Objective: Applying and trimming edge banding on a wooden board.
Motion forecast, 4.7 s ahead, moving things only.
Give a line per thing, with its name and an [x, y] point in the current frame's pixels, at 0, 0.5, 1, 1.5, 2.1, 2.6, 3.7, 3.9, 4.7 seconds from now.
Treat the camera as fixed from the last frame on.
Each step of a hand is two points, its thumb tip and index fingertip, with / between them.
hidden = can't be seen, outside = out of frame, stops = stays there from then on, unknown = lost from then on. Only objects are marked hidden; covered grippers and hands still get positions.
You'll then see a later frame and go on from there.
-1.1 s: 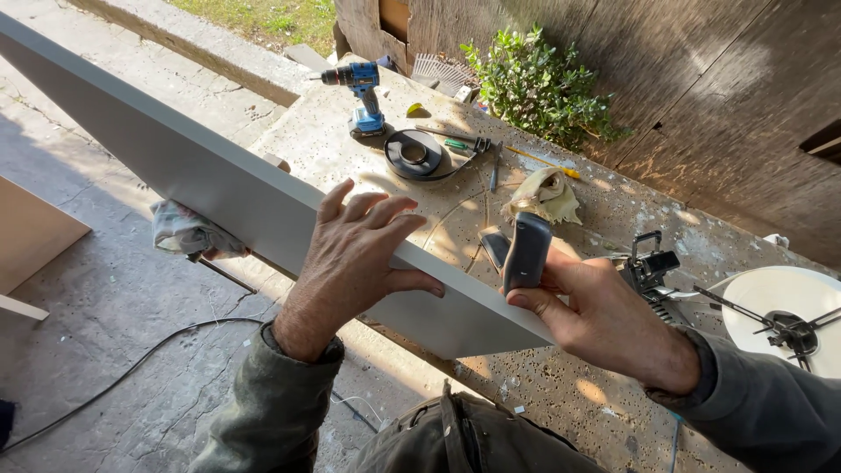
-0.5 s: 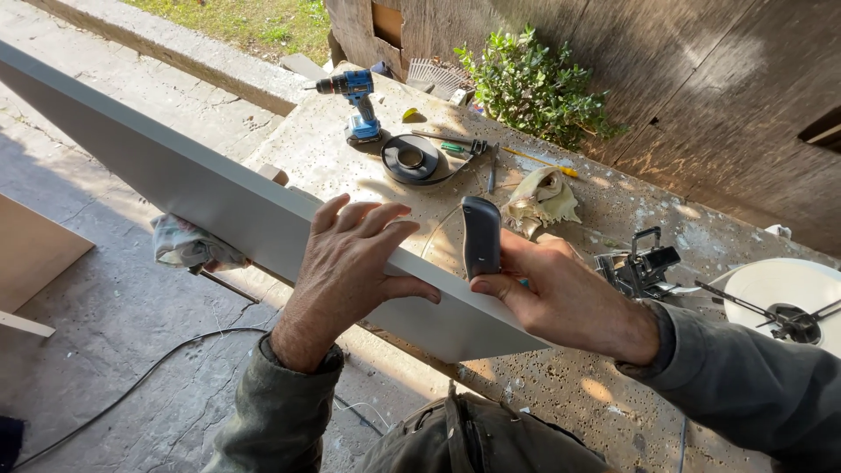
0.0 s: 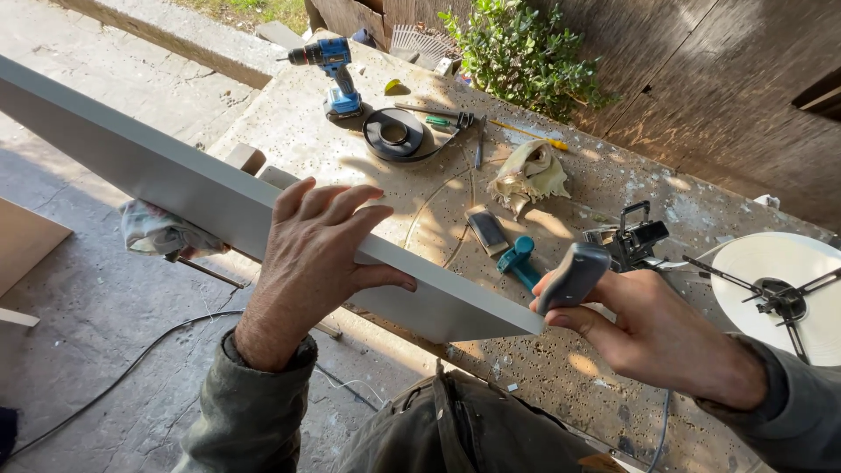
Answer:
black hand sanding block: [573, 277] [497, 243] [448, 219] [397, 202] [336, 181] [295, 163] [153, 86] [126, 75] [14, 5]
left hand: [409, 294]/[390, 212] [410, 292]/[389, 213] [410, 297]/[386, 215] [406, 303]/[379, 214] [361, 285]/[334, 223] [324, 275]/[295, 215] [207, 216]/[172, 155] [180, 208]/[147, 145] [73, 145]/[37, 81]
right hand: [553, 323]/[538, 293] [494, 296]/[491, 278] [451, 279]/[448, 255] [406, 261]/[400, 234] [348, 245]/[339, 213] [304, 233]/[301, 203] [173, 159]/[176, 141] [147, 149]/[149, 130] [44, 87]/[51, 70]

